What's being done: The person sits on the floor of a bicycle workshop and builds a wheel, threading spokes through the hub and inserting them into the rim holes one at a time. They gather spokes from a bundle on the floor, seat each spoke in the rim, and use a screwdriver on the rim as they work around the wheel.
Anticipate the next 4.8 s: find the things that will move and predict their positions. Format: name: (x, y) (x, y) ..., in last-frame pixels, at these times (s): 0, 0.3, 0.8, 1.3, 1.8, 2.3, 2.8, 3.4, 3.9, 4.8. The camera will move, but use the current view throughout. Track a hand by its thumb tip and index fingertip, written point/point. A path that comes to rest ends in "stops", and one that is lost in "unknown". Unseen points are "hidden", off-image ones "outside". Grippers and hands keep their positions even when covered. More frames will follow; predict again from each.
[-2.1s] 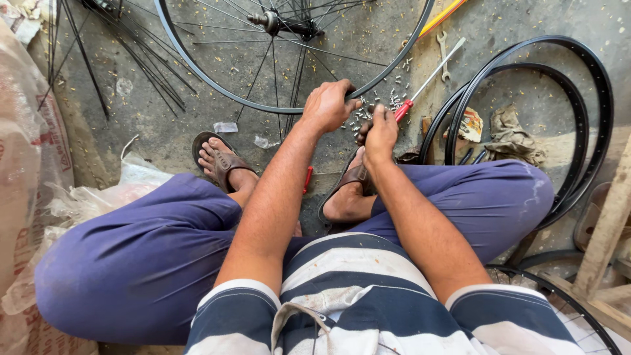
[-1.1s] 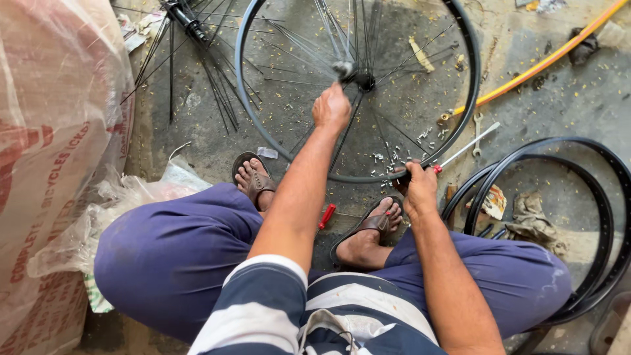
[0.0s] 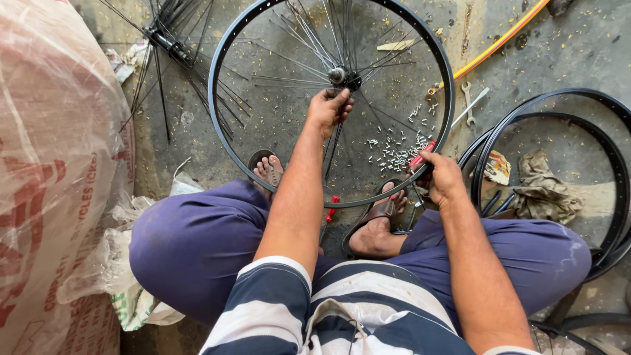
black bicycle wheel with hub and spokes: (331, 91) (334, 92) (349, 89) (358, 96) (353, 103) (354, 99) (355, 99) (354, 102) (347, 98) (345, 94)
left hand: (353, 80)/(348, 85) (354, 85)/(344, 92) (369, 135)/(366, 135) (386, 141)/(381, 146) (409, 163)/(410, 170) (403, 158)/(404, 168) (420, 161)/(415, 169) (433, 158)/(426, 164) (437, 160)/(431, 166) (432, 159)/(424, 164)
right hand: (423, 148)/(418, 154) (426, 144)/(420, 151) (437, 130)/(433, 141) (453, 109)/(449, 114) (459, 114)/(452, 120) (409, 142)/(408, 136) (424, 151)/(424, 147) (466, 177)/(468, 173) (447, 179)/(448, 177) (442, 177)/(434, 183)

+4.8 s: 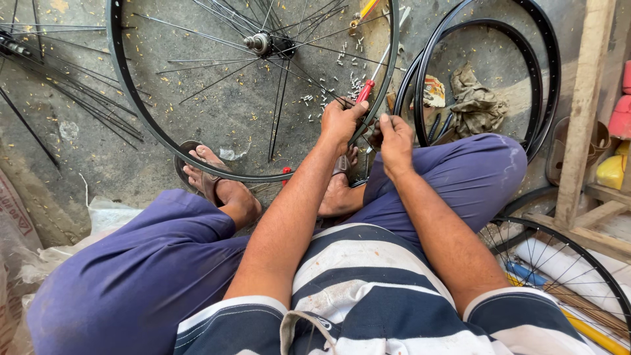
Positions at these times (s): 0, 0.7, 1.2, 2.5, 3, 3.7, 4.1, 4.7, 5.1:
black bicycle wheel with hub and spokes: (256, 45) (255, 44) (254, 43) (273, 49) (283, 63) (284, 60) (276, 37) (271, 24) (267, 21)
left hand: (370, 97)/(364, 105) (368, 92)/(362, 103) (369, 92)/(362, 103) (355, 120)/(349, 122) (364, 106)/(359, 110) (369, 105)/(365, 108) (377, 104)/(375, 110) (374, 94)/(372, 101) (373, 88)/(369, 99)
right hand: (384, 113)/(378, 121) (382, 104)/(372, 123) (383, 103)/(373, 125) (394, 83)/(389, 89) (407, 71)/(400, 77) (406, 70)/(402, 75) (393, 57)/(386, 56) (373, 83)/(372, 82) (379, 115)/(381, 111)

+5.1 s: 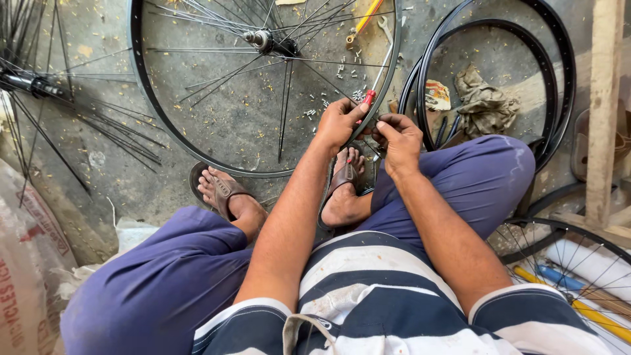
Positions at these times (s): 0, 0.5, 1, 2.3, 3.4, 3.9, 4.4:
black bicycle wheel with hub and spokes: (266, 44) (267, 46) (267, 60) (273, 42) (274, 40) (272, 42) (274, 45)
left hand: (371, 98)/(369, 108) (369, 101)/(366, 111) (368, 104)/(365, 114) (365, 97)/(363, 113) (270, 33)/(270, 20) (273, 29)/(266, 22) (283, 13)/(284, 8)
right hand: (381, 123)/(383, 118) (379, 121)/(378, 123) (383, 114)/(373, 127) (381, 104)/(371, 111) (369, 95)/(371, 96) (367, 100)/(370, 101) (366, 100)/(369, 101)

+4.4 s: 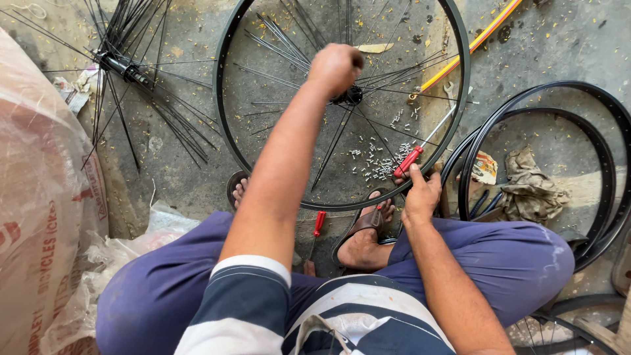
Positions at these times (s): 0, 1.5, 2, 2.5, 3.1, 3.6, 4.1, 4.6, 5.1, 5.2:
black bicycle wheel with hub and spokes: (342, 91) (319, 82) (315, 80) (307, 83) (316, 72) (324, 80) (326, 68) stops
left hand: (359, 66)/(361, 62) (297, 64)/(284, 66) (328, 101)/(325, 108) (282, 65)/(282, 59) (298, 144)/(282, 148) (369, 166)/(363, 165) (383, 154)/(381, 148) (380, 142)/(374, 138) stops
right hand: (415, 161)/(417, 162) (394, 142)/(394, 148) (395, 141)/(394, 147) (392, 141)/(394, 146) (399, 130)/(398, 138) (424, 125)/(414, 131) (370, 175)/(374, 168) (367, 172)/(359, 162) (360, 164)/(359, 159) (364, 161)/(364, 155)

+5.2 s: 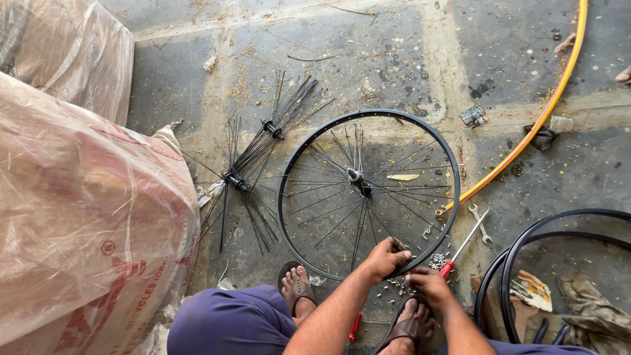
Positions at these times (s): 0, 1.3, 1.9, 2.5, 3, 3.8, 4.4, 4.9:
black bicycle wheel with hub and spokes: (368, 192) (308, 244) (296, 256) (293, 257) (290, 261) (289, 259) (294, 266) (294, 278)
left hand: (412, 251)/(407, 247) (341, 272)/(347, 272) (335, 292)/(340, 290) (337, 292)/(339, 291) (335, 293)/(341, 290) (338, 291)/(345, 290) (327, 291)/(338, 289) (322, 301)/(324, 287)
right hand: (401, 272)/(402, 266) (403, 306)/(402, 297) (361, 324)/(362, 311) (349, 318)/(350, 308) (339, 324)/(339, 317) (339, 325)/(336, 318) (341, 310)/(337, 284) (324, 306)/(325, 279)

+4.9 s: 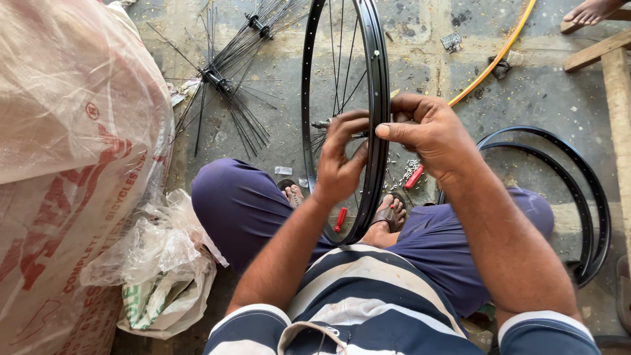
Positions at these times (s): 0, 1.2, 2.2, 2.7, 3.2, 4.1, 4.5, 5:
black bicycle wheel with hub and spokes: (345, 116) (343, 115) (351, 132) (355, 110) (347, 94) (334, 105) stops
short red-handled screwdriver: (339, 223) (339, 223) (339, 223) (339, 223) (353, 207) (454, 97) (425, 97) (397, 93)
left hand: (368, 138)/(368, 130) (365, 132)/(372, 120) (334, 137)/(348, 127) (345, 144)/(354, 135) (358, 135)/(367, 130) (362, 127)/(373, 115) stops
right hand: (381, 131)/(379, 113) (377, 130)/(380, 119) (419, 136)/(419, 139) (385, 192)/(384, 186) (344, 204)/(342, 193) (476, 115)/(545, 62) (441, 119)/(517, 66) (416, 127)/(494, 46)

